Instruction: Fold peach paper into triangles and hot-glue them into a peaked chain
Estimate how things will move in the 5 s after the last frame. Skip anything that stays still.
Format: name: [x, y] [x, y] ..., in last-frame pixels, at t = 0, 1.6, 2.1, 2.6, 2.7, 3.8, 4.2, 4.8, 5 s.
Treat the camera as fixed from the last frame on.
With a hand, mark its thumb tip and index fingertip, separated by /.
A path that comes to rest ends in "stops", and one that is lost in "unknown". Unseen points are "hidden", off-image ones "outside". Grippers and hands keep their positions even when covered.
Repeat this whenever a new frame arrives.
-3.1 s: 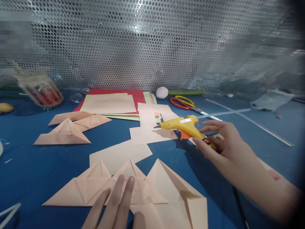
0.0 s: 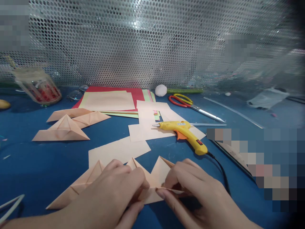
yellow hot glue gun: [183, 129] [183, 129] [183, 129] [183, 129] [183, 129] [194, 121] [211, 121] [202, 139] [191, 149]
peach folded paper triangle chain: [145, 182] [136, 173] [146, 172] [143, 176] [143, 176] [144, 177] [141, 171] [136, 160] [137, 164]
right hand: [157, 192]/[161, 186] [161, 199]/[142, 188] [155, 199]/[141, 185] [174, 191]/[160, 193] [175, 186]/[163, 190] [201, 135]/[200, 130] [209, 133]/[213, 138] [196, 148]/[201, 155] [184, 156]/[183, 163]

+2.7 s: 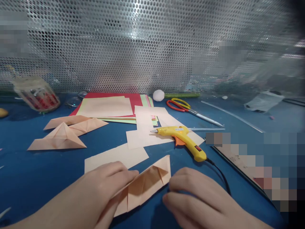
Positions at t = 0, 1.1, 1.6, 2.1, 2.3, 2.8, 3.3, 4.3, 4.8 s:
yellow hot glue gun: [181, 135] [192, 127] [208, 127] [200, 146] [189, 157] [184, 163] stops
peach folded paper triangle chain: [140, 187] [141, 188] [138, 182] [133, 170] [134, 175] [132, 173] [134, 178] [134, 170] [134, 171]
left hand: [121, 191]/[144, 189] [127, 205]/[148, 179] [129, 187]/[144, 174] [127, 175]/[136, 149] [122, 179]/[136, 153] [127, 181]/[137, 160] [117, 196]/[145, 168] [119, 183]/[140, 169] [115, 190]/[139, 166]
right hand: [172, 199]/[160, 204] [199, 142]/[199, 136] [207, 139]/[212, 144] [194, 155]/[200, 163] [182, 164]/[182, 172] [184, 167]/[189, 179] [182, 167]/[182, 176] [181, 163]/[179, 171] [180, 159]/[179, 165]

